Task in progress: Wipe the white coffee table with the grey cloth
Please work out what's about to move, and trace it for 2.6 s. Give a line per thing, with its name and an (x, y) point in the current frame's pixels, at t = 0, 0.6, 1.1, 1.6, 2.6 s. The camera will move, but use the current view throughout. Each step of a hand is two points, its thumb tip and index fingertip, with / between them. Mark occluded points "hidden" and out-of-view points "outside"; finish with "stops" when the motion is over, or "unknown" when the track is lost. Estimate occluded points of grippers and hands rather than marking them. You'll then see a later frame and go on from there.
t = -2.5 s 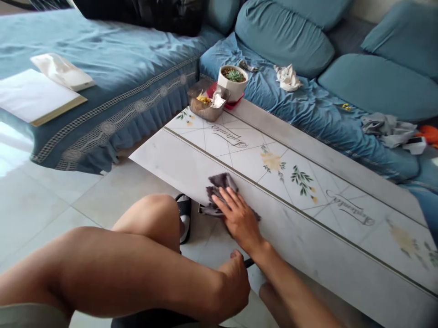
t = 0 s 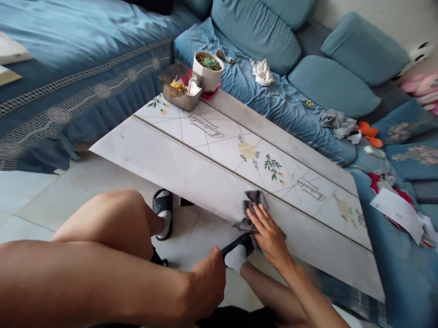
grey cloth: (256, 214) (287, 233) (248, 209) (267, 219) (253, 212)
left hand: (207, 295)/(213, 285) (204, 277)/(211, 266) (212, 289)/(214, 273) (217, 295)/(223, 277) (236, 296)/(238, 280)
right hand: (260, 226)/(248, 209) (288, 244)/(281, 227) (248, 220)/(238, 207) (262, 231)/(256, 216) (247, 224)/(244, 210)

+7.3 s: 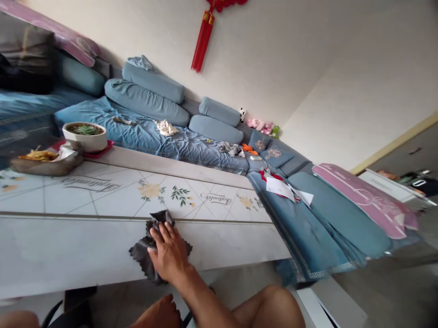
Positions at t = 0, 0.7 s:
grey cloth: (157, 244) (184, 246)
right hand: (150, 249)/(153, 228) (179, 244)/(179, 227)

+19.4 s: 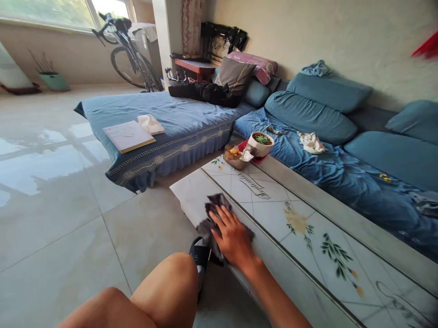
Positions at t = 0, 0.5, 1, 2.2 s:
grey cloth: (220, 225) (258, 215) outside hidden
right hand: (214, 229)/(209, 213) (250, 210)/(252, 199) outside unknown

